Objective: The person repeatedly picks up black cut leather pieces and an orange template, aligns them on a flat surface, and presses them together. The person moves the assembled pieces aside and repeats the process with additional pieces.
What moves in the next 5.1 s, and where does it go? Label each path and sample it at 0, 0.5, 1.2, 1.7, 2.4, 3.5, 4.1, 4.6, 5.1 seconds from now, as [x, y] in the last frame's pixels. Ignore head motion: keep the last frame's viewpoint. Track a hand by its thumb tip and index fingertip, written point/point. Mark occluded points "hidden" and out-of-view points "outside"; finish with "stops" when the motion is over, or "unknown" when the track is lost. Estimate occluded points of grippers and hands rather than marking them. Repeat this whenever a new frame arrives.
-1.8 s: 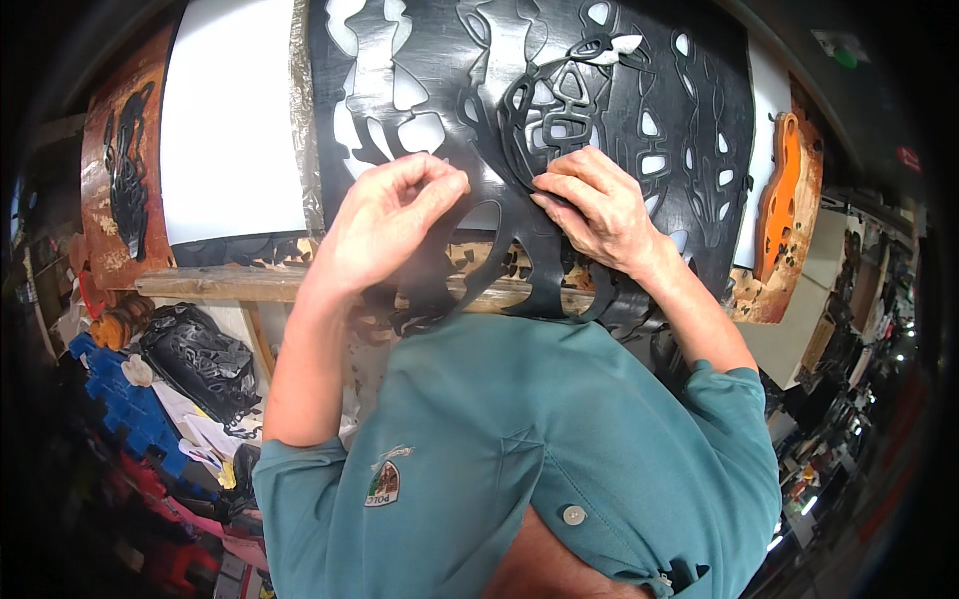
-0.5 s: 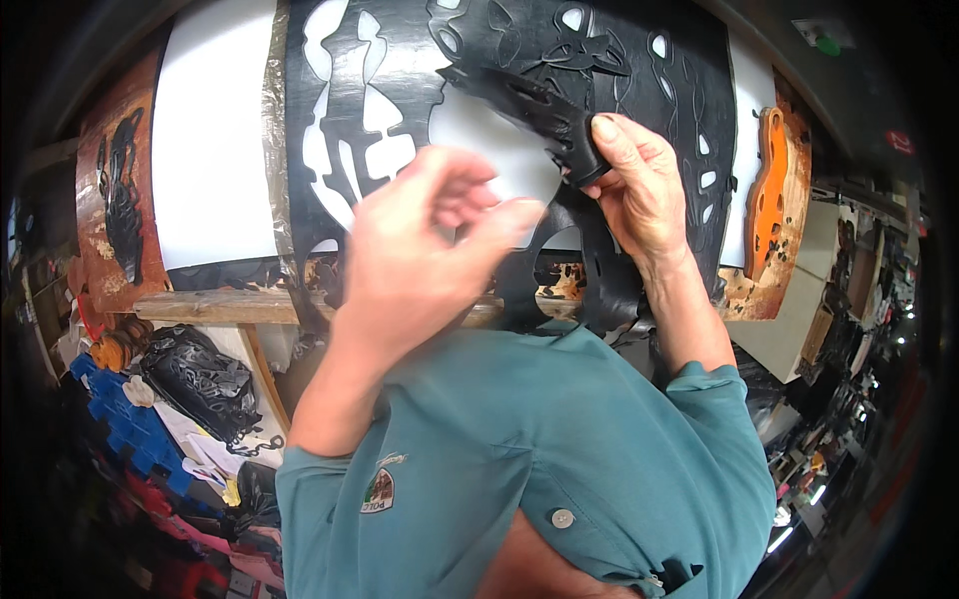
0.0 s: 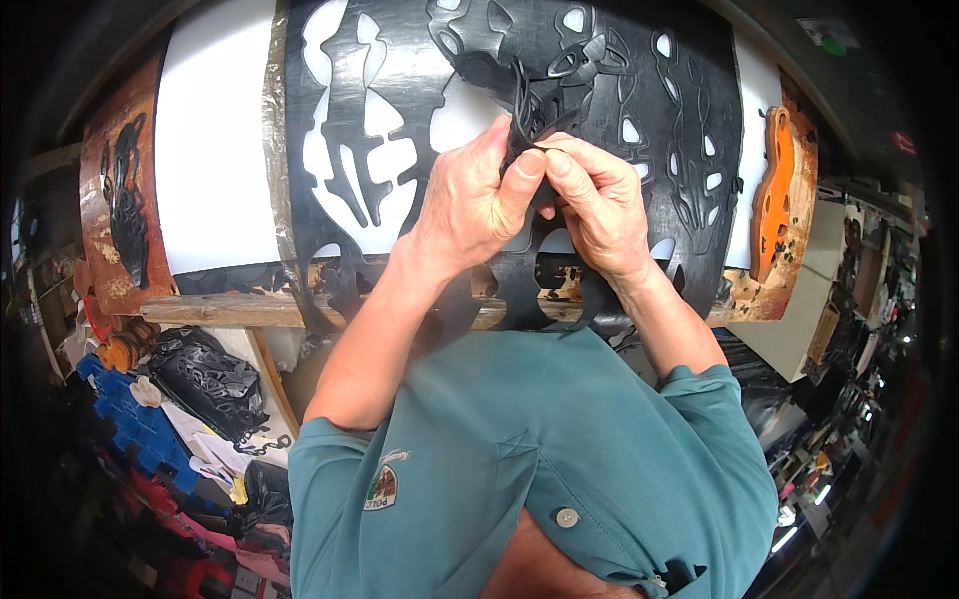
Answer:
bunch of black cut leather pieces: [536, 97] [558, 96] [737, 130] [653, 167] [683, 156] [841, 179] [729, 171] [727, 148] [726, 149]
left hand: [542, 147]/[528, 149] [451, 111]/[457, 149] [414, 173]/[422, 153] [559, 213]/[554, 230] [585, 207]/[567, 179] [469, 100]/[479, 131] [625, 226]/[608, 201] [611, 178]/[608, 179] [622, 166]/[622, 159]
right hand: [552, 156]/[523, 154] [635, 117]/[602, 117] [734, 178]/[736, 159] [606, 266]/[624, 214] [723, 166]/[687, 168] [872, 225]/[863, 209] [689, 228]/[697, 220] [650, 211]/[683, 185] [667, 199]/[684, 181]

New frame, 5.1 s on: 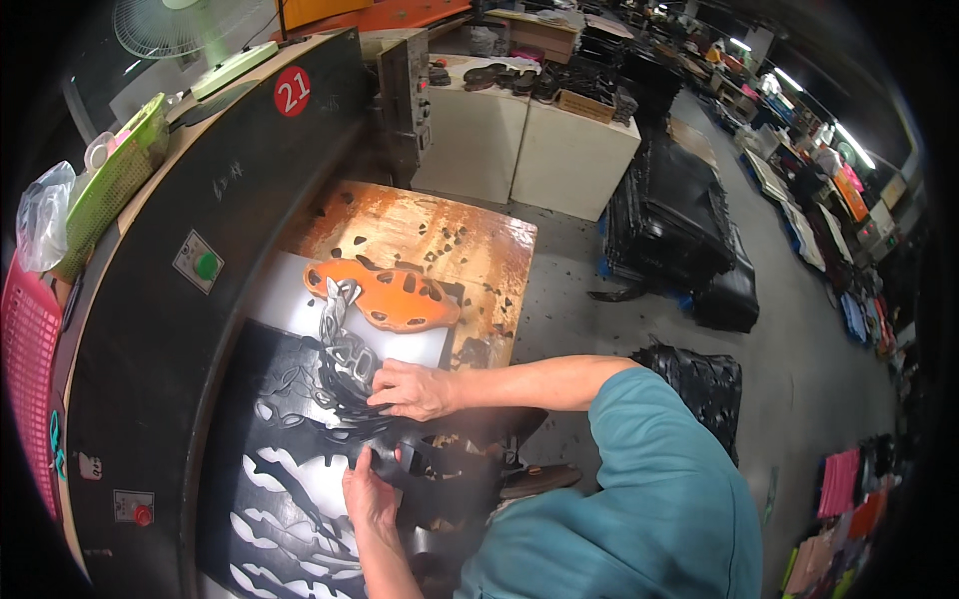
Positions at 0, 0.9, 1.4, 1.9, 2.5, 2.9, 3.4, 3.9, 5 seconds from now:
bunch of black cut leather pieces: [349, 359] [337, 368] [323, 382] [320, 390] [314, 369] [307, 383] [316, 389] [357, 227] [269, 545]
left hand: [365, 449]/[364, 440] [350, 465]/[350, 453] [353, 405]/[345, 419] [327, 412]/[330, 425] [306, 450]/[303, 451] [330, 402]/[311, 408] [323, 434]/[323, 429] [322, 467]/[329, 466] [288, 546]/[304, 525]
right hand: [390, 415]/[374, 405] [374, 411]/[371, 404] [322, 376]/[346, 399] [322, 377]/[337, 404] [326, 334]/[323, 368] [317, 368]/[330, 396] [322, 384]/[333, 399] [374, 159]/[369, 167] [349, 547]/[311, 546]

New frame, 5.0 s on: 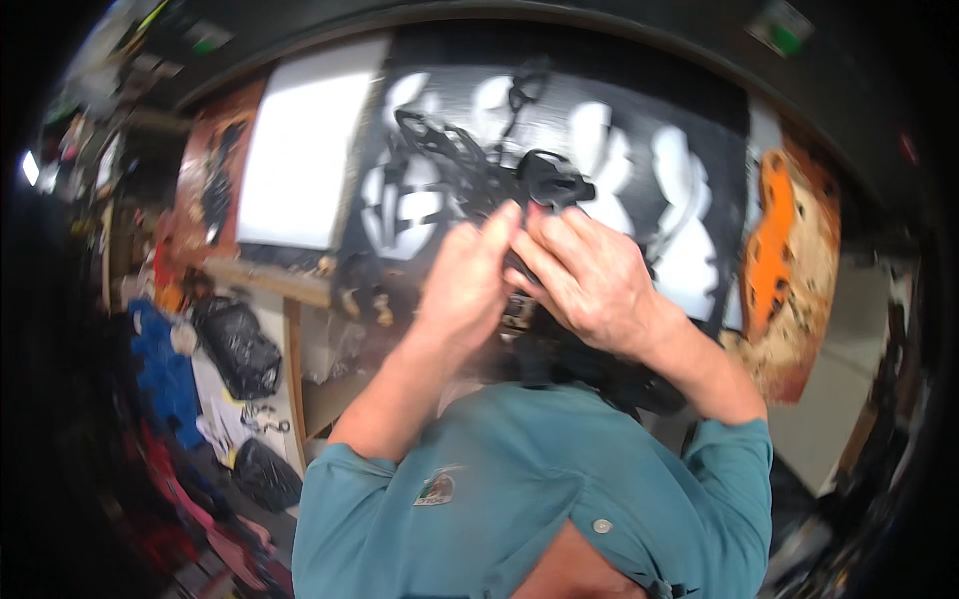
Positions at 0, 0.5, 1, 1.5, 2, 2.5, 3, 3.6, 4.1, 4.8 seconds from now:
bunch of black cut leather pieces: [494, 172] [268, 137] [222, 172] stops
orange cutting die template: [769, 243] [769, 243] [769, 243] [769, 243] [769, 243] [769, 243] [767, 228] [810, 248] [753, 227] [717, 221]
large black leather sheet: [554, 202] [554, 202] [554, 202] [554, 202] [530, 197] [523, 180] [543, 184] stops
left hand: [505, 201]/[540, 217] [220, 143]/[260, 134] [211, 204]/[223, 205] [207, 193]/[211, 190] [441, 190]/[432, 135] [392, 265]/[378, 210] [403, 167]/[401, 127] stops
right hand: [526, 278]/[521, 236] [590, 181]/[589, 168] [611, 197]/[611, 179] [637, 195]/[661, 174] [582, 260]/[610, 243] [695, 315]/[719, 305] [725, 286]/[780, 252] [835, 327]/[792, 229] [726, 253]/[759, 232] [711, 274]/[765, 244]

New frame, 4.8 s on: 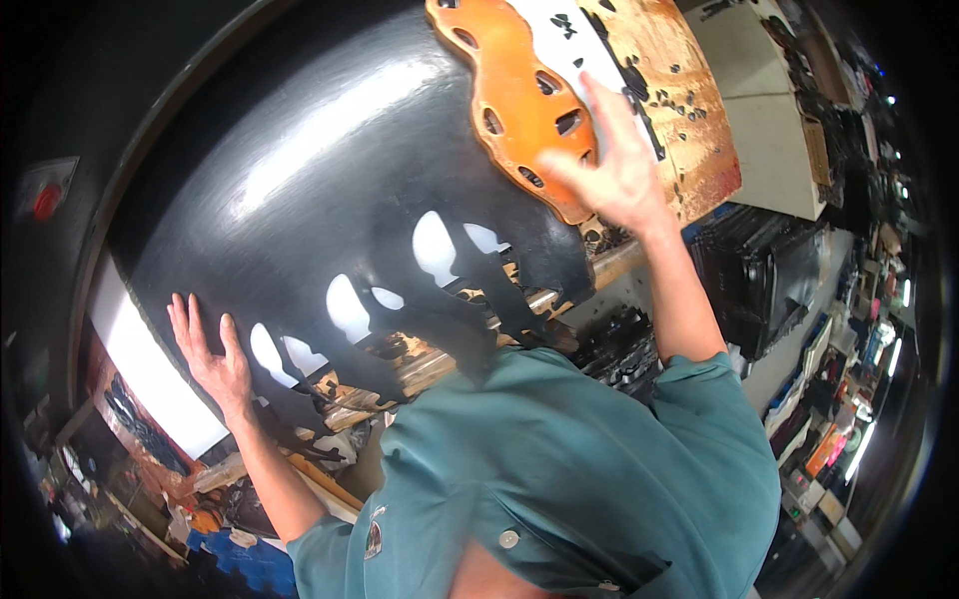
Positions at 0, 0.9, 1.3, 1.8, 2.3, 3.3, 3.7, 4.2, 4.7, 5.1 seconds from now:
orange cutting die template: [517, 97] [301, 173] [254, 216] [220, 238] [232, 240] [254, 298] [254, 298] [254, 298] [254, 298] [296, 326]
large black leather sheet: [345, 187] [345, 187] [345, 187] [345, 187] [345, 187] [362, 290] [359, 313] [350, 332] [354, 381] [371, 478]
sliding wooden table with white cutting board: [150, 367] [150, 367] [150, 367] [150, 367] [150, 367] [196, 444] [213, 459] [219, 484] [233, 501] [277, 534]
left hand: [223, 317]/[193, 294] [226, 324]/[190, 304] [222, 331]/[186, 315] [221, 333]/[191, 313] [215, 328]/[188, 312] [304, 398]/[295, 408] [302, 390]/[296, 403] [300, 388]/[296, 394] [339, 416]/[336, 425] [316, 462]/[302, 454]
right hand: [553, 151]/[591, 74] [329, 281]/[296, 203] [281, 331]/[240, 257] [241, 337]/[196, 288] [247, 334]/[202, 283] [414, 226]/[419, 206] [516, 230]/[518, 227] [421, 298]/[428, 299] [457, 330]/[459, 324] [335, 445]/[295, 400]

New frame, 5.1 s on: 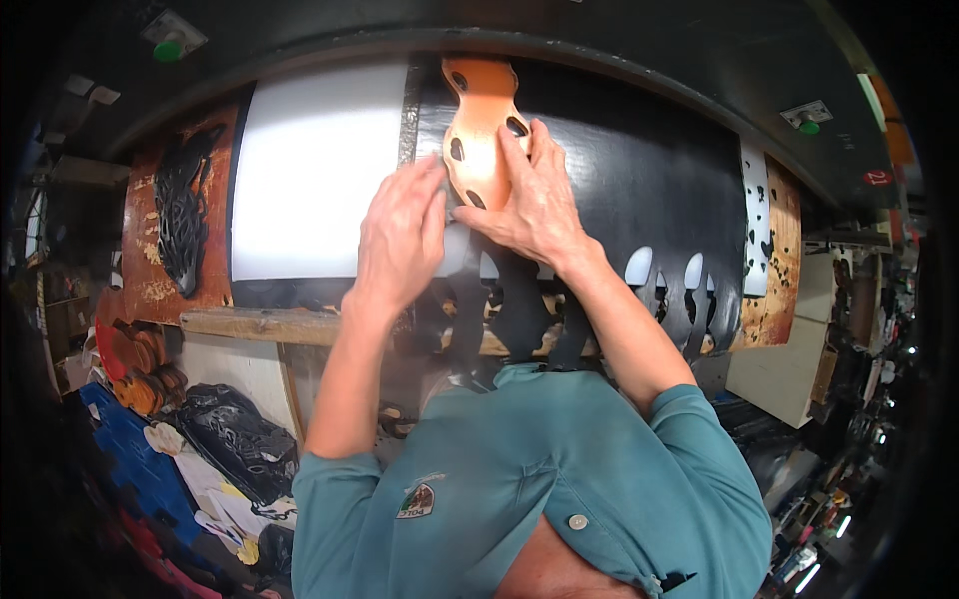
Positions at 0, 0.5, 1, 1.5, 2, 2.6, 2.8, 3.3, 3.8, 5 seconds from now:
orange cutting die template: [484, 132] [528, 172] [615, 172] [546, 166] [520, 168] [523, 188] [521, 202] [532, 279] hidden [525, 157]
large black leather sheet: [584, 187] [584, 187] [544, 223] [527, 244] [521, 238] [555, 267] [546, 273] [561, 339] [557, 339] [556, 213]
sliding wooden table with white cutting board: [315, 172] [315, 172] [315, 172] [315, 172] [315, 172] [281, 239] [275, 262] [279, 333] [293, 368] [295, 201]
left hand: [441, 204]/[441, 180] [446, 239]/[437, 202] [474, 258]/[463, 209] [436, 225]/[434, 184] [440, 223]/[434, 183] [468, 353]/[465, 345] [506, 355]/[494, 362] [494, 342]/[475, 353] [496, 345]/[474, 353] [479, 207]/[484, 168]
right hand: [468, 214]/[508, 128] [533, 254]/[534, 164] [630, 261]/[619, 163] [536, 258]/[553, 174] [515, 254]/[527, 182] [534, 280]/[579, 215] [548, 272]/[586, 217] [783, 309]/[773, 305] [628, 336]/[636, 339] [522, 252]/[542, 174]

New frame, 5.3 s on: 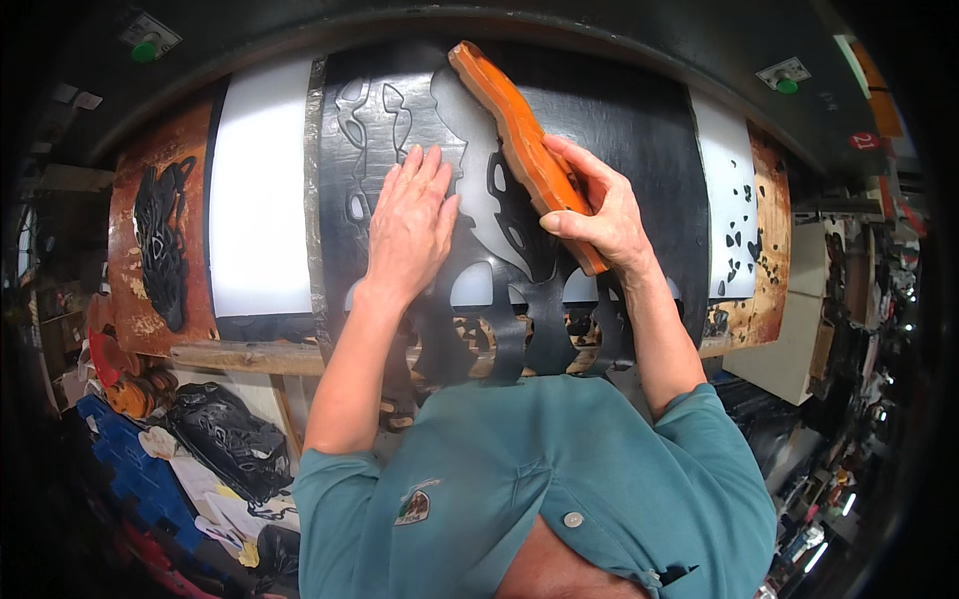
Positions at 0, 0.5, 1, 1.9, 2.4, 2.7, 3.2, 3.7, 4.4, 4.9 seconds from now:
orange cutting die template: [524, 150] [539, 151] [634, 163] [562, 161] [556, 160] [554, 195] stops
large black leather sheet: [509, 187] [509, 187] [510, 211] [505, 220] [511, 241] [523, 259] [525, 292] [521, 298] [527, 298] [516, 259]
sliding wooden table with white cutting board: [262, 195] [262, 195] [262, 195] [262, 195] [260, 247] [267, 293] [261, 332] [259, 340] [286, 380] [277, 325]
left hand: [451, 197]/[448, 159] [483, 222]/[465, 226] [494, 222]/[477, 163] [467, 180]/[450, 139] [497, 327]/[500, 328] [484, 321]/[484, 327] [477, 313]/[468, 321] [482, 314]/[464, 333] [484, 312]/[459, 331] [491, 330]/[472, 343]
right hand: [543, 224]/[543, 142] [577, 222]/[561, 142] [638, 251]/[651, 170] [562, 219]/[581, 173] [551, 235]/[555, 221] [551, 331]/[566, 327] [755, 268]/[753, 260] [754, 298]/[744, 289] [675, 297]/[674, 301] [701, 299]/[696, 295]

